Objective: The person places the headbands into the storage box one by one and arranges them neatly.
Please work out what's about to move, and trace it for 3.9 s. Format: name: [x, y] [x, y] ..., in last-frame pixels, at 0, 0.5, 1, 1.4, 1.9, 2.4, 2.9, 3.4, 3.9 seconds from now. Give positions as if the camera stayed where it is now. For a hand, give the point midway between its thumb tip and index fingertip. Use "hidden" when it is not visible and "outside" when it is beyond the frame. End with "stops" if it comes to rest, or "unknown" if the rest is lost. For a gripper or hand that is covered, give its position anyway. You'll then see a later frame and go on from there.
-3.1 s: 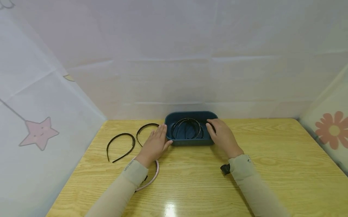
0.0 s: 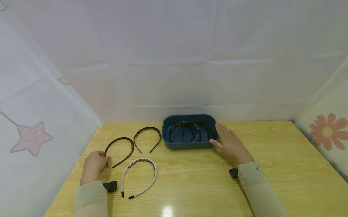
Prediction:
plain black headband: [119, 151] [119, 152] [119, 151] [119, 149] [117, 142] [127, 137] [143, 134] [153, 131] [163, 131]
left hand: [102, 155] [102, 156] [101, 154] [101, 154] [99, 147] [108, 140] [124, 137] [136, 136] [146, 135]

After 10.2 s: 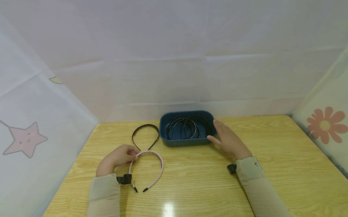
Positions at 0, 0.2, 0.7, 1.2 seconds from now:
pink toothed headband: [146, 170] [148, 168] [154, 163] [161, 158]
left hand: [134, 157] [136, 156] [141, 150] [145, 147]

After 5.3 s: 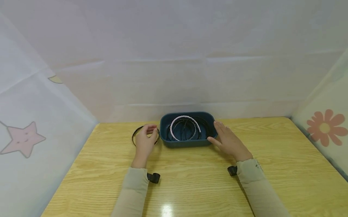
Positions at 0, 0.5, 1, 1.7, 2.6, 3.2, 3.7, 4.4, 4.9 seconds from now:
dark brown toothed headband: [144, 136] [144, 136] [146, 137] [145, 138] [146, 139] [145, 135] [144, 128] [150, 120] [157, 118]
left hand: [153, 127] [137, 131] [129, 136] [127, 140] [128, 140] [127, 133] [127, 127] [133, 123] [141, 123]

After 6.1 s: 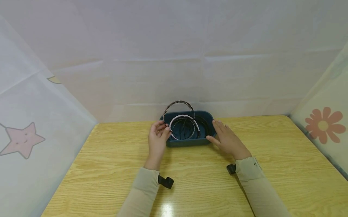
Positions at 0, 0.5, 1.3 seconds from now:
dark brown toothed headband: [179, 119] [190, 121] [197, 122]
left hand: [162, 125] [172, 126] [182, 125]

